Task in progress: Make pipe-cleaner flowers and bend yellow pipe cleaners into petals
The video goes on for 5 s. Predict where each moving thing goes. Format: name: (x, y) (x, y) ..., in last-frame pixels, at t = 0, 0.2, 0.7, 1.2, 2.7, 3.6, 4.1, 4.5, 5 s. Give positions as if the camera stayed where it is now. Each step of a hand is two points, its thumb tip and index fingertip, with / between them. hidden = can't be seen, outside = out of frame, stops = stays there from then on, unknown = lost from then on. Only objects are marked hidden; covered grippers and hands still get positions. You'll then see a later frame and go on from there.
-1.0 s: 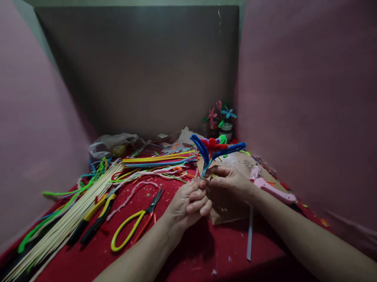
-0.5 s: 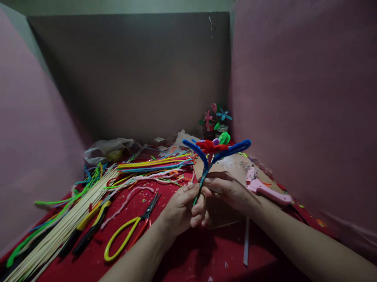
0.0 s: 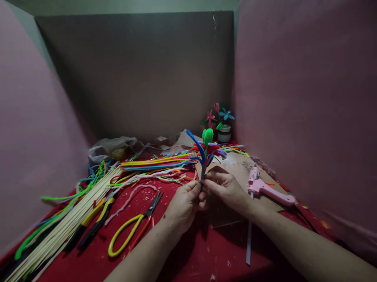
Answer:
pipe-cleaner flower bouquet with blue leaves: (206, 157) (205, 157) (209, 164) (196, 175) (193, 183) stops
scissors with red and yellow handles: (139, 222) (139, 222) (139, 222) (112, 242) (199, 246) (185, 246) (177, 240) (153, 230) (132, 220)
left hand: (208, 186)/(207, 189) (205, 190)/(204, 189) (201, 184)/(204, 187) (164, 194)/(165, 195) (212, 245)/(215, 237) (197, 255)/(205, 266) (184, 244)/(203, 238) unknown
right hand: (204, 182)/(204, 183) (205, 182)/(203, 186) (209, 181)/(208, 186) (206, 184)/(203, 185) (203, 188)/(205, 197) (214, 187)/(207, 193) (218, 181)/(211, 185) (220, 184)/(211, 188) (217, 186)/(207, 189)

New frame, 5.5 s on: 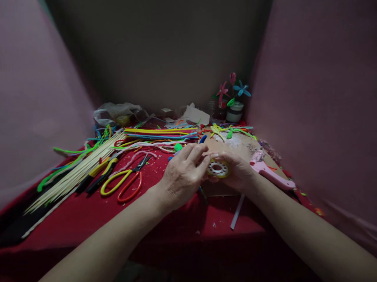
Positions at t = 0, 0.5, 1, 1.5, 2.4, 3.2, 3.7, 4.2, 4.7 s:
pipe-cleaner flower bouquet with blue leaves: (190, 149) (190, 149) (190, 149) (190, 162) (193, 160) (195, 135) (191, 130) (191, 135) (196, 134)
small yellowish tape roll with white core: (217, 168) (217, 170) (213, 159) (214, 154) (217, 165) hidden hidden hidden hidden
left hand: (208, 166)/(214, 158) (206, 166)/(212, 161) (205, 165)/(207, 165) (191, 176)/(189, 178) (196, 170)/(193, 176) (202, 146)/(197, 157) (195, 139)/(186, 141) (197, 144)/(190, 151) (192, 144)/(190, 146)
right hand: (214, 158)/(206, 161) (213, 162)/(200, 161) (210, 163)/(203, 159) (212, 158)/(210, 145) (209, 168)/(214, 164) (199, 162)/(195, 168) (190, 159)/(188, 162) (190, 156)/(189, 162) (194, 153)/(195, 156)

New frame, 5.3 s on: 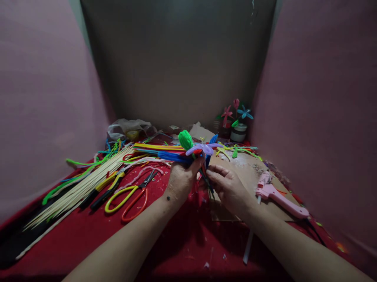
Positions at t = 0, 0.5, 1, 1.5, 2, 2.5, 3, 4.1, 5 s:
pipe-cleaner flower bouquet with blue leaves: (199, 157) (201, 158) (204, 162) (200, 158) (209, 152) (216, 151) (215, 154) (215, 158) (213, 158)
left hand: (205, 159)/(198, 167) (208, 164)/(207, 167) (211, 169)/(210, 170) (207, 165)/(204, 175) (204, 163)/(203, 163) (198, 159)/(192, 155) (213, 172)/(214, 176) (214, 175)/(216, 182) (215, 175)/(215, 183)
right hand: (206, 174)/(203, 173) (207, 171)/(204, 175) (210, 170)/(206, 176) (207, 173)/(205, 173) (216, 166)/(214, 167) (222, 167)/(220, 167) (221, 172)/(216, 172) (222, 176)/(216, 177) (220, 179)/(216, 180)

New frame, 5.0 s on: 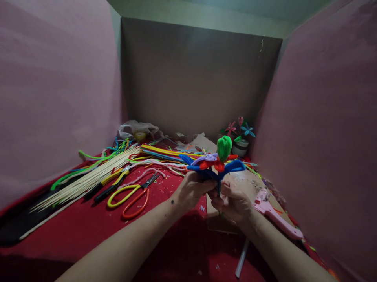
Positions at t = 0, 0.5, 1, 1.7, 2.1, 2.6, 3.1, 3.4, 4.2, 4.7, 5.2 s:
pipe-cleaner flower bouquet with blue leaves: (217, 167) (214, 159) (215, 166) (219, 168) (225, 164) (220, 168) (220, 169) (217, 166) (221, 167) (223, 167) (223, 171)
left hand: (218, 183)/(217, 191) (217, 175)/(214, 174) (225, 172)/(223, 172) (221, 179)/(223, 177) (217, 176)/(214, 173) (219, 179)/(215, 177) (217, 178)/(212, 178) (215, 179)/(213, 179) (218, 179)/(214, 179) (220, 180)/(218, 182) (218, 183)/(212, 184)
right hand: (222, 187)/(218, 188) (217, 177)/(217, 176) (216, 181)/(215, 178) (218, 185)/(218, 186) (220, 179)/(219, 174) (216, 184)/(212, 179) (212, 184)/(211, 181) (212, 181)/(211, 179) (214, 179)/(214, 177) (215, 179)/(216, 178) (214, 183)/(215, 182)

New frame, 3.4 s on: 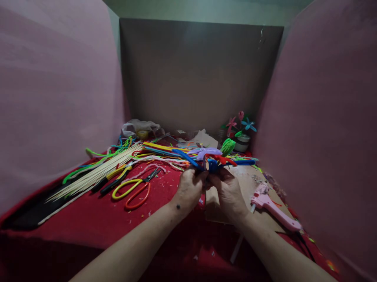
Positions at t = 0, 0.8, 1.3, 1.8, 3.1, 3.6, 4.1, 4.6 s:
pipe-cleaner flower bouquet with blue leaves: (213, 160) (217, 161) (219, 160) (219, 164) (214, 164) (215, 160) (216, 160) (210, 158)
left hand: (211, 172)/(209, 172) (214, 172)/(210, 172) (215, 173)/(214, 175) (214, 176)/(208, 177) (213, 174)/(209, 183) (208, 169)/(205, 176) (209, 168)/(205, 171) (203, 166)/(205, 168)
right hand: (208, 175)/(207, 173) (210, 172)/(210, 171) (211, 172)/(213, 171) (210, 176)/(211, 176) (209, 171)/(212, 173) (210, 170)/(212, 170) (212, 168)/(215, 169) (216, 168)/(214, 167)

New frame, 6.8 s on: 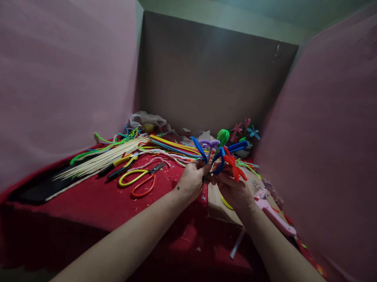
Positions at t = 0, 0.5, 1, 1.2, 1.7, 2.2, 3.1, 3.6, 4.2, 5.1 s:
pipe-cleaner flower bouquet with blue leaves: (219, 157) (214, 154) (215, 155) (212, 154) (207, 155) (212, 154) (213, 158) (214, 157) (218, 151) (227, 153)
left hand: (218, 163)/(212, 168) (213, 162)/(208, 167) (215, 165)/(209, 168) (213, 163)/(208, 167) (214, 166)/(209, 169) (215, 163)/(208, 165) (210, 153)/(211, 148) (213, 160)/(210, 157) (201, 161)/(204, 164) (226, 153)/(218, 164)
right hand: (220, 175)/(222, 167) (218, 169)/(220, 164) (217, 169)/(219, 167) (217, 171)/(219, 172) (209, 173)/(207, 174) (210, 173)/(210, 175) (216, 179)/(213, 184) (221, 179)/(216, 186) (225, 175)/(220, 178) (229, 177)/(226, 181)

